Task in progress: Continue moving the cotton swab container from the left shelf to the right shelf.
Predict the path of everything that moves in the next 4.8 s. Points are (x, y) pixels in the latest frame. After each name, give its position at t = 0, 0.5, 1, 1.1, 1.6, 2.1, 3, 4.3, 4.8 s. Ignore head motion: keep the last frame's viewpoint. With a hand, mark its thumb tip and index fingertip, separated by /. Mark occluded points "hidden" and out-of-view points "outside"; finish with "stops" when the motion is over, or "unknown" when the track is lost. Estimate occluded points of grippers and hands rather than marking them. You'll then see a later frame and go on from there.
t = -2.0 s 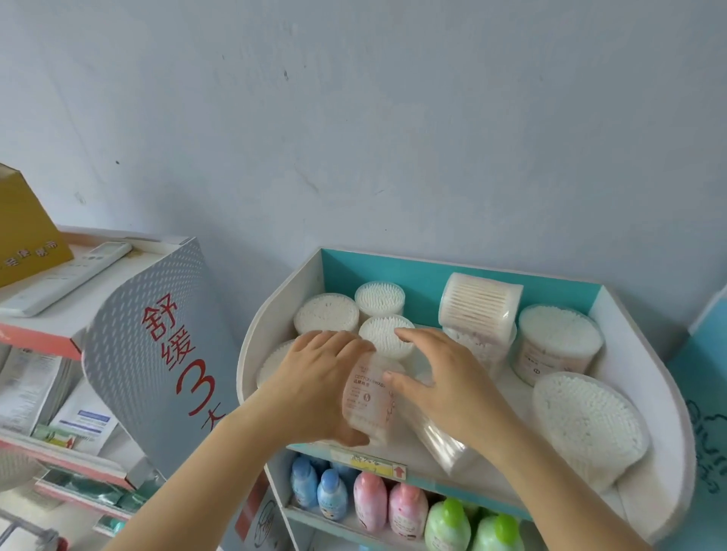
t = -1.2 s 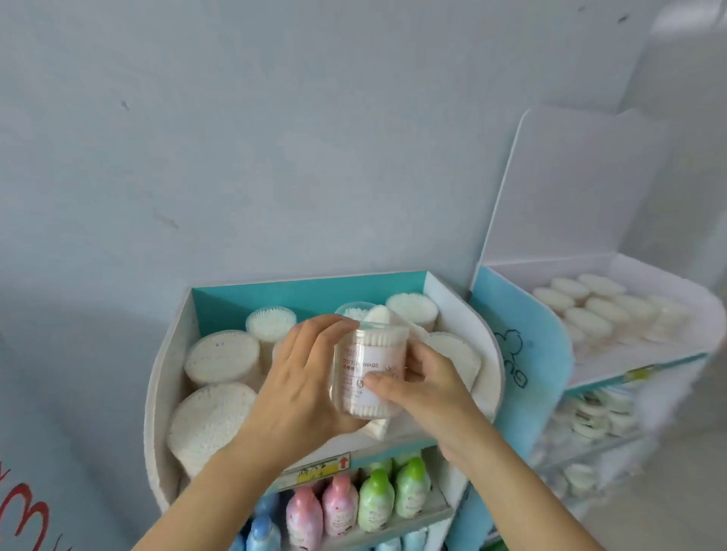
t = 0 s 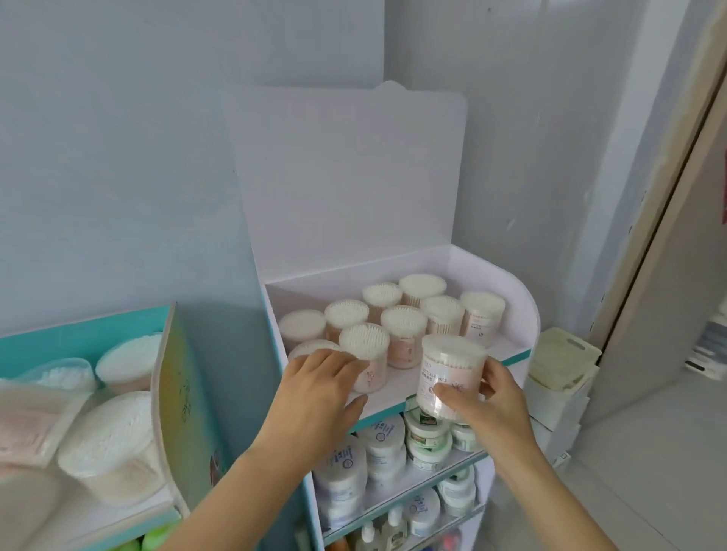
small cotton swab tub with pink label: (450, 377) (424, 347) (422, 353) (422, 353) (419, 346) stops
small cotton swab tub with pink label: outside outside outside outside outside outside outside outside (138, 530)
left hand: (358, 413)/(361, 372) (370, 380)/(363, 360) (367, 348)/(364, 336) (366, 358)/(367, 334) (261, 388)/(263, 364) outside outside outside outside/(110, 498)
right hand: (436, 391)/(460, 357) (413, 365)/(436, 328) (416, 372)/(439, 327) (419, 363)/(447, 320) (320, 356)/(331, 308) outside outside outside (124, 521)/(172, 447)

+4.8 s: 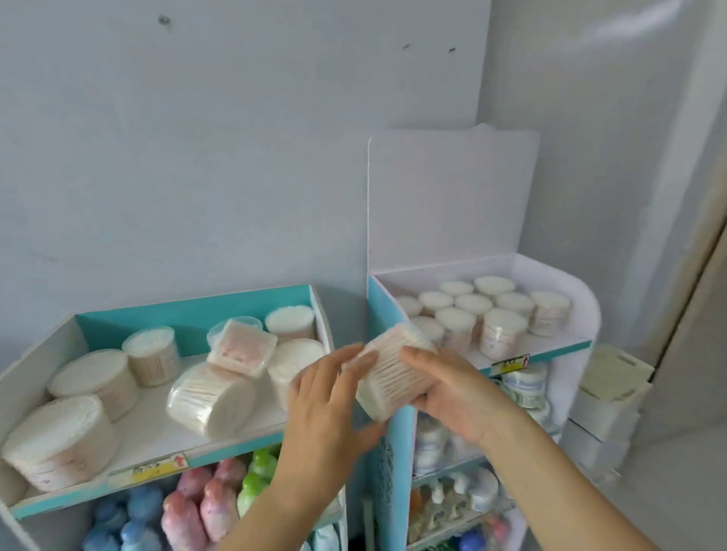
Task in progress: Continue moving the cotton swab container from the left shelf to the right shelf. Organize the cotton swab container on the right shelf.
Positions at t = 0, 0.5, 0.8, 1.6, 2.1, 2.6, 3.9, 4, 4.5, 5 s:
small cotton swab tub with pink label: (394, 369) (552, 389) (569, 382) (538, 327) (537, 321) (547, 312) stops
small cotton swab tub with pink label: (241, 348) (241, 348) (241, 348) (241, 348) (241, 348) (241, 348) (232, 349) (232, 349) (204, 331) (146, 340)
left hand: (391, 421)/(376, 354) (590, 433)/(542, 381) (598, 423)/(551, 359) (522, 344)/(507, 319) (517, 344)/(495, 325) (490, 351)/(463, 327) (136, 518)/(107, 493) (132, 510)/(107, 479) (150, 388)/(120, 335) (150, 369)/(134, 315)
right hand: (397, 357)/(380, 346) (595, 414)/(547, 341) (609, 380)/(558, 372) (524, 327)/(539, 294) (534, 328)/(542, 290) (514, 326)/(515, 291) (223, 388)/(238, 331) (204, 373)/(237, 322) (202, 356)/(208, 290) (124, 343)/(148, 286)

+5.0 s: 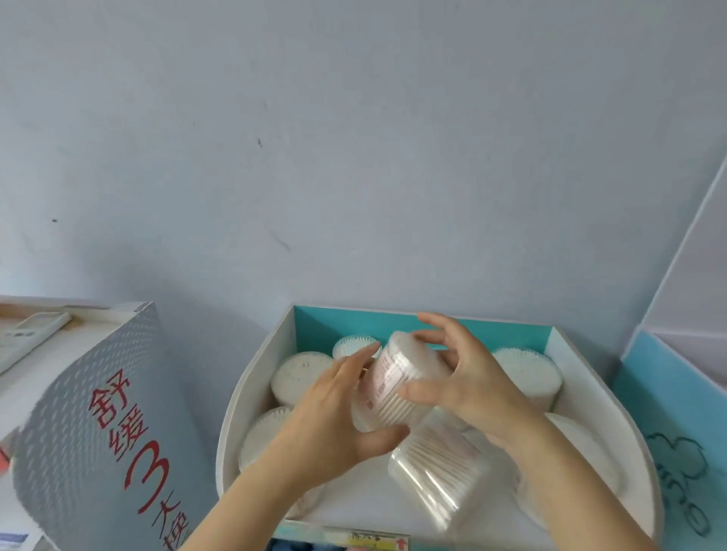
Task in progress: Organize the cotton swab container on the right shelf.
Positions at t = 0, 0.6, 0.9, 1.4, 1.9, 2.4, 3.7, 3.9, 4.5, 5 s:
small cotton swab tub with pink label: (398, 382) (393, 360) (502, 403) outside outside outside outside stops
left hand: (410, 432)/(387, 344) (406, 401)/(394, 357) (507, 451)/(476, 362) outside outside outside outside outside outside outside
right hand: (398, 397)/(410, 312) (413, 354)/(422, 336) (515, 403)/(523, 357) outside outside outside outside outside outside outside

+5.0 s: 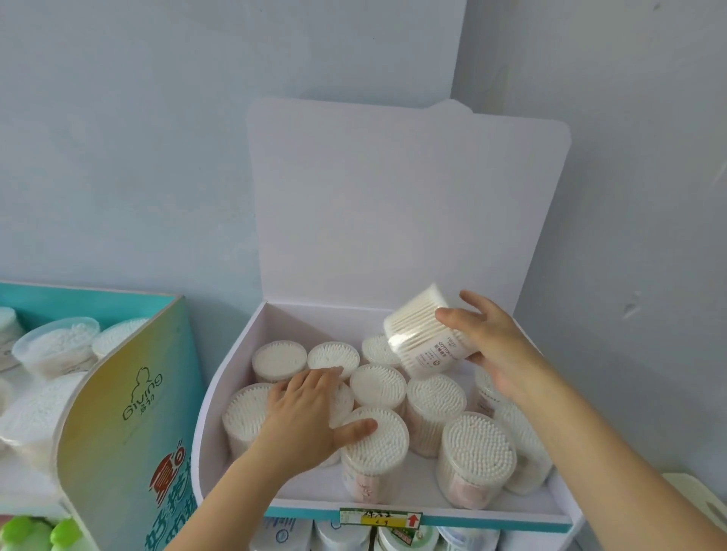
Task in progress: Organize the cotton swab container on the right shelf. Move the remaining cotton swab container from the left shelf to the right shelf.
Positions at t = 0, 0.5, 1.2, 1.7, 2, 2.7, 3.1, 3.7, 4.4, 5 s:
medium cotton swab tub with white label: (429, 332) (379, 345) (272, 423) outside outside outside outside stops
left hand: (376, 420)/(342, 358) (377, 357)/(366, 350) (272, 491)/(246, 426) outside outside outside outside outside outside outside
right hand: (434, 311)/(454, 288) (444, 310)/(419, 318) (289, 416)/(278, 396) outside outside outside outside outside outside outside

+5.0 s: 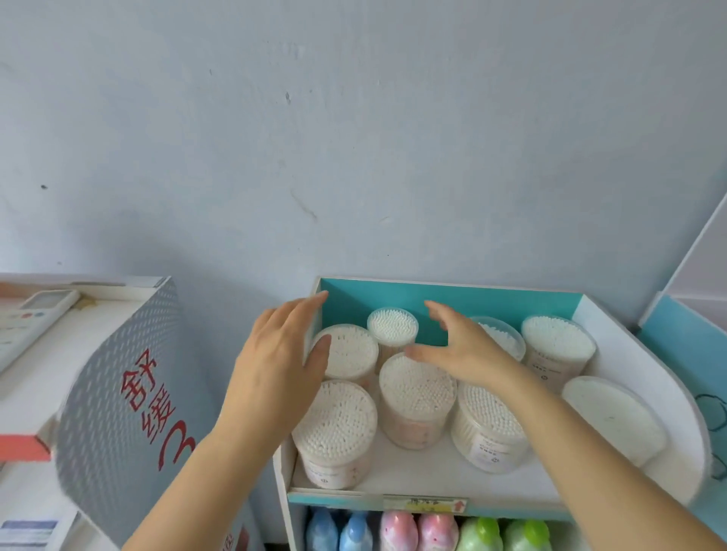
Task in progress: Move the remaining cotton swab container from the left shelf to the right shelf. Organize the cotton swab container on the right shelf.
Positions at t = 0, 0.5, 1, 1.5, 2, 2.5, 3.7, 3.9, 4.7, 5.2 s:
small cotton swab tub with pink label: (392, 332) (387, 329) (426, 305) (603, 391) outside outside outside outside outside outside
left hand: (324, 336)/(322, 290) (306, 360)/(308, 333) (391, 355)/(374, 303) (647, 487)/(576, 388) outside outside outside outside outside outside
right hand: (400, 350)/(422, 296) (373, 349)/(391, 302) (430, 286)/(467, 259) (655, 386)/(598, 345) outside outside outside outside outside outside

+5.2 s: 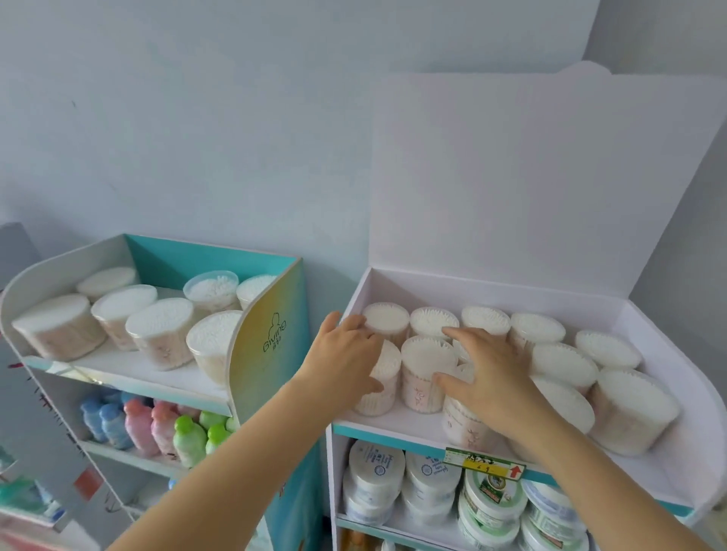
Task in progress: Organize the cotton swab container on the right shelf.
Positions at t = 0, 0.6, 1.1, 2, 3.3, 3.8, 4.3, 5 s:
small cotton swab tub with pink label: (466, 418) (466, 418) (466, 418) (474, 419) (475, 422) (474, 424) (484, 421) (484, 421)
small cotton swab tub with pink label: (378, 376) (375, 378) (372, 381) (371, 383) (371, 387) stops
small cotton swab tub with pink label: (426, 373) (423, 374) (422, 375) (427, 373) (427, 373) (427, 373) (422, 377) (426, 397)
left hand: (386, 380)/(377, 340) (374, 391)/(382, 342) (373, 403)/(396, 334) (380, 398)/(370, 350) (385, 400)/(385, 350) (386, 402)/(379, 353) (382, 396)/(384, 349) (383, 400)/(385, 351)
right hand: (431, 368)/(440, 316) (414, 369)/(417, 327) (410, 375)/(412, 330) (431, 375)/(457, 342) (438, 369)/(456, 349) (439, 370)/(456, 351) (404, 386)/(416, 330) (449, 415)/(399, 342)

